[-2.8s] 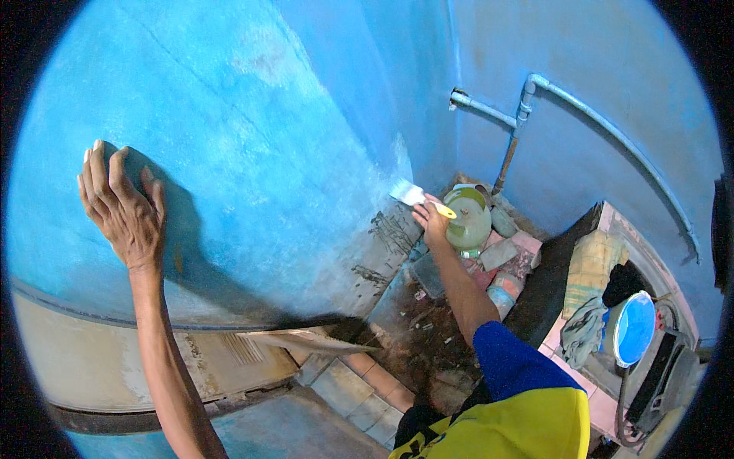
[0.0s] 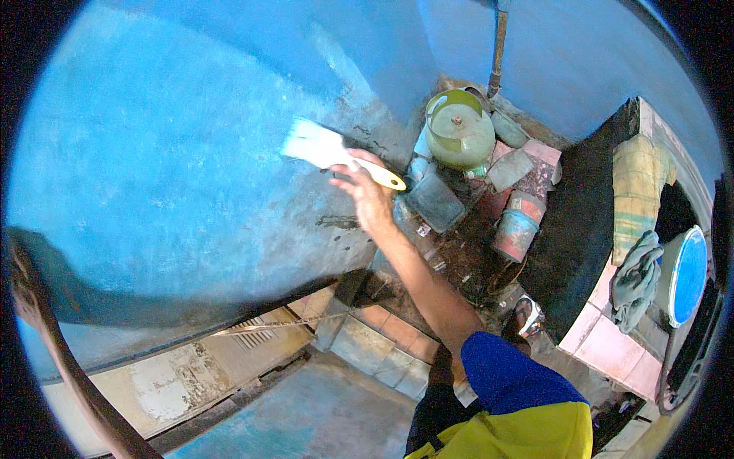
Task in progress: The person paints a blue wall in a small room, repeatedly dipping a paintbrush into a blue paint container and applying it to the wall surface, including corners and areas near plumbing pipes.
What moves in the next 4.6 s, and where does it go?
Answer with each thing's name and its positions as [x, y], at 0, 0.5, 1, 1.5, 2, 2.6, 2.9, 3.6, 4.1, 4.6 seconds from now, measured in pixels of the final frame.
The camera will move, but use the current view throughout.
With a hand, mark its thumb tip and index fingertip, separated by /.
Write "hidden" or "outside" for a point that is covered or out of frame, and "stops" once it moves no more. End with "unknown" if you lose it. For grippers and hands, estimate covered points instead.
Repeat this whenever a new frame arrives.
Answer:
paintbrush with white and yellow handle: [339, 156] [347, 187] [408, 147] [355, 21] [377, 53] [424, 118] [377, 60] [371, 76] [409, 93] hidden
right hand: [354, 170]/[351, 156] [350, 196]/[347, 183] [411, 146]/[410, 139] [375, 35]/[368, 23] [378, 53]/[376, 48] [419, 114]/[418, 107] [392, 62]/[387, 54] [374, 78]/[370, 69] [413, 87]/[411, 82] unknown

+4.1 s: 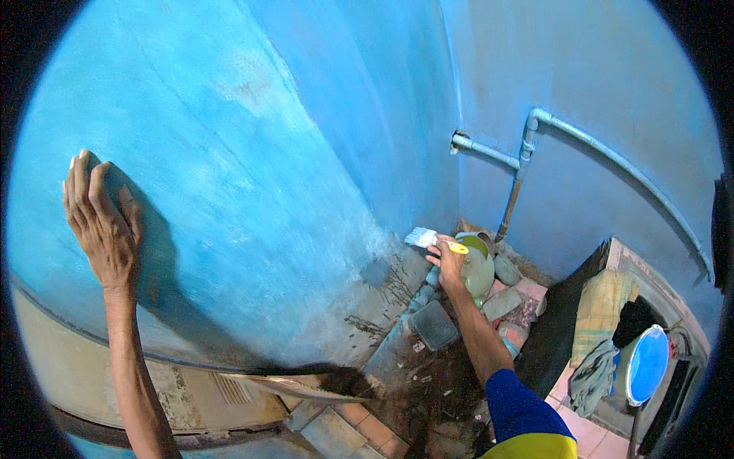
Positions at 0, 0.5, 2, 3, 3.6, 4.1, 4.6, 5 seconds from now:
paintbrush with white and yellow handle: [435, 241] outside [488, 283] hidden [633, 343] [652, 342] [655, 369] [650, 372]
left hand: [116, 186]/[101, 157] [126, 189]/[110, 160] [146, 189]/[121, 158] [434, 455]/[429, 444] outside outside outside [402, 447]/[400, 442]
right hand: [438, 238]/[437, 232] outside [506, 278]/[500, 269] unknown

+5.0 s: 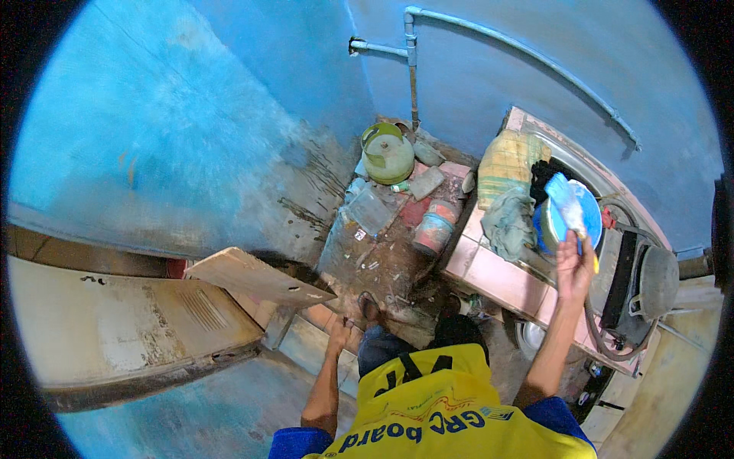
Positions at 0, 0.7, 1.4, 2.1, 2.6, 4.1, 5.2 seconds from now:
paintbrush with white and yellow handle: [573, 217] [371, 173] [354, 159] [359, 164] [342, 138] [355, 141] [361, 166]
right hand: [586, 244]/[580, 232] [375, 175]/[376, 172] [356, 161]/[357, 156] [360, 164]/[363, 160] [346, 142]/[346, 135] [354, 141]/[354, 138] [360, 167]/[362, 162]

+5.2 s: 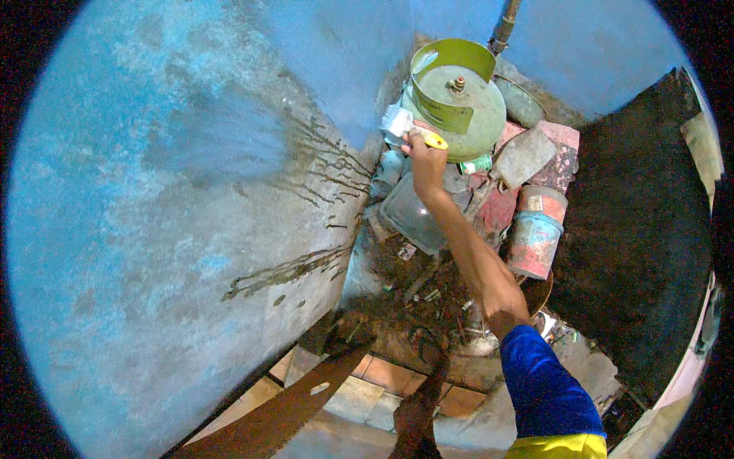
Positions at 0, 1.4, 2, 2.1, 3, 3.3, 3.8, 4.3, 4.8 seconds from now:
paintbrush with white and yellow handle: [413, 130] [416, 151] [441, 202] [429, 211] [401, 97] [421, 112] [410, 124] [400, 28] [410, 74]
right hand: [413, 132]/[413, 122] [426, 155]/[424, 146] [437, 206]/[433, 191] [429, 234]/[420, 217] [401, 119]/[404, 106] [424, 145]/[427, 128] [418, 162]/[419, 141] [433, 37]/[429, 54] [418, 78]/[415, 90]

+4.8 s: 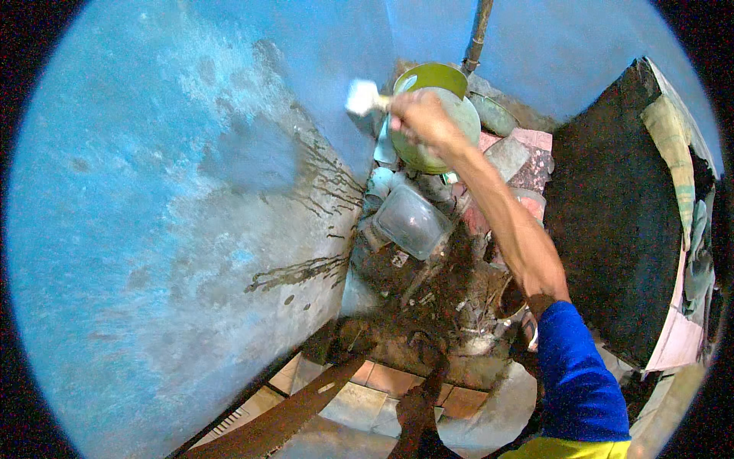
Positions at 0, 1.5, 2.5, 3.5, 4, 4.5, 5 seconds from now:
paintbrush with white and yellow handle: [382, 102] [376, 185] [388, 201] hidden hidden [713, 218] [686, 211]
left hand: [429, 387]/[420, 393] [423, 391]/[416, 395] [424, 391]/[418, 392] [426, 387]/[422, 380] [442, 434]/[441, 437] [461, 438]/[461, 438] [456, 448]/[458, 452]
right hand: [389, 106]/[387, 115] [392, 206]/[388, 193] [396, 214]/[395, 211] unknown

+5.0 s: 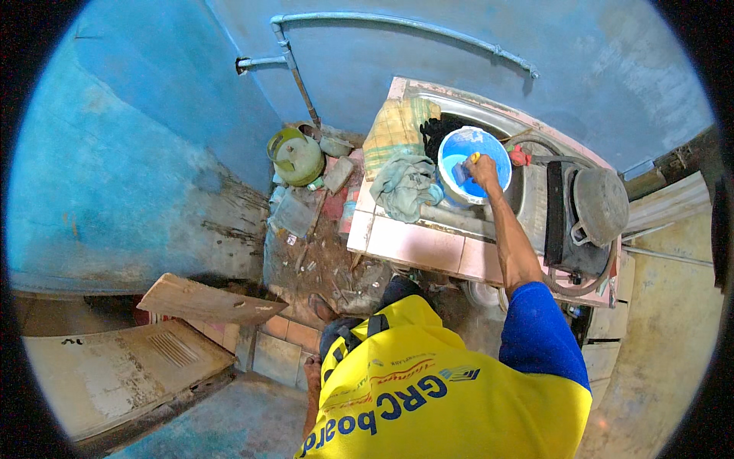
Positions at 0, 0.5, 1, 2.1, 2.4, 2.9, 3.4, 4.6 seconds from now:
paintbrush with white and yellow handle: [468, 165] [474, 170] [504, 148] [512, 167] [451, 138] [120, 8] hidden hidden
left hand: [316, 352]/[318, 357] [315, 347]/[315, 351] [320, 351]/[321, 352] [252, 337]/[255, 335] [192, 304]/[195, 297] [70, 241]/[66, 233] [76, 234]/[77, 228] [83, 237]/[81, 233]
right hand: [466, 161]/[471, 167] [473, 165]/[479, 169] [503, 143]/[512, 154] [525, 195]/[513, 176] [466, 163]/[462, 149] [115, 8]/outside unknown

